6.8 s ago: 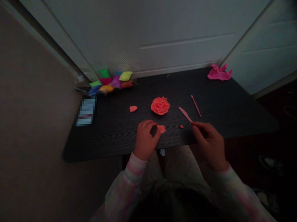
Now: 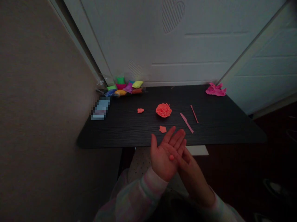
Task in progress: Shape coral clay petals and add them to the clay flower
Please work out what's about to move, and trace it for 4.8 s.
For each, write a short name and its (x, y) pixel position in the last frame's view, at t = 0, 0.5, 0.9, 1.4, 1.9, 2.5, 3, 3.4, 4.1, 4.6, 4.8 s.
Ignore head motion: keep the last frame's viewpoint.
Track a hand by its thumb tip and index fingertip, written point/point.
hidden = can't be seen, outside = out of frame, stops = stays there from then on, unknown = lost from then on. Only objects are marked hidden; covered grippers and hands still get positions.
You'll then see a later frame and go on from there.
small coral clay ball: (172, 157) (170, 156) (169, 156) (161, 148) (167, 129) (166, 130) (165, 131) (170, 128) (172, 128) (171, 130) (173, 132)
left hand: (154, 134)/(173, 128) (147, 133)/(166, 122) (145, 133)/(164, 122) (135, 134)/(155, 119) (128, 127)/(145, 115) (132, 123)/(145, 117) (159, 132)/(162, 128) (162, 132)/(163, 129) (162, 130)/(161, 124) (170, 130)/(172, 126) (172, 132)/(174, 126)
right hand: (174, 153)/(174, 141) (169, 155)/(165, 143) (169, 152)/(164, 143) (163, 152)/(162, 148) (168, 127)/(168, 127) (164, 129)/(165, 128) (165, 131)/(163, 128) (169, 128)/(169, 126) (171, 128)/(171, 126) (172, 130)/(168, 128) (174, 132)/(171, 130)

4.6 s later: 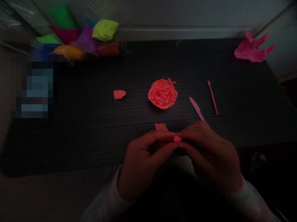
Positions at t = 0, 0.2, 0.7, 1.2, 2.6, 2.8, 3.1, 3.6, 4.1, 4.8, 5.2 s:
pink plastic clay knife: (198, 110) (198, 110) (198, 110) (202, 116) (188, 131) (187, 130) (187, 130) (183, 127) (202, 114) (199, 115) (199, 115)
small coral clay ball: (177, 139) (182, 145) (188, 134) (184, 127) (184, 127) (184, 126) (184, 128) (184, 128) (184, 128) (185, 125) (186, 125)
left hand: (176, 145)/(181, 137) (183, 152)/(188, 142) (189, 139)/(191, 135) (186, 129)/(182, 130) (179, 130)/(183, 124) (178, 129)/(182, 123) (173, 128)/(178, 119) (181, 131)/(178, 125) (180, 130)/(180, 128) (116, 93)/(118, 93) (124, 100)/(122, 97)
right hand: (180, 144)/(174, 140) (185, 149)/(179, 148) (202, 122)/(204, 115) (206, 123)/(205, 121) (197, 144)/(188, 131) (194, 142)/(187, 130) (194, 143)/(188, 131) (193, 142)/(186, 129) (209, 126)/(204, 114) (186, 130)/(185, 124) (186, 129)/(184, 123)

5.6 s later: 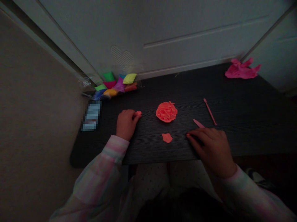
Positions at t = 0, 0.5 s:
small coral clay ball: (188, 135) (191, 143)
right hand: (189, 137)/(189, 135) (188, 146)/(188, 139)

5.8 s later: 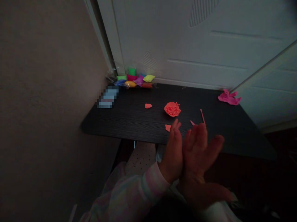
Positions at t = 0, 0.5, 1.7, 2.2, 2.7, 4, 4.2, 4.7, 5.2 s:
small coral clay ball: hidden hidden hidden (176, 154) (169, 150) (169, 126) (172, 127) (175, 125) (176, 125)
left hand: (173, 130)/(178, 120) (173, 130)/(178, 120) (172, 132)/(178, 123) (169, 134)/(190, 134) (158, 128)/(179, 129) (164, 132)/(166, 131) (163, 133)/(166, 130) (165, 131)/(168, 129) (165, 129)/(166, 128)

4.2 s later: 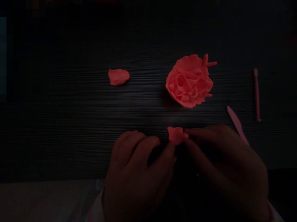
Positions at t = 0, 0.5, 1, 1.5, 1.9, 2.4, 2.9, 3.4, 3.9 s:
flat coral clay petal: (176, 135) (176, 134) (174, 132) (177, 136) outside hidden hidden hidden hidden
small coral clay ball: (186, 136) (195, 126) stops
left hand: (166, 154)/(172, 144) (171, 147)/(176, 140) (170, 147)/(173, 140) (178, 147)/(177, 141) unknown
right hand: (190, 143)/(186, 133) (197, 133)/(196, 120) (216, 144)/(211, 134) (234, 184)/(230, 177) unknown

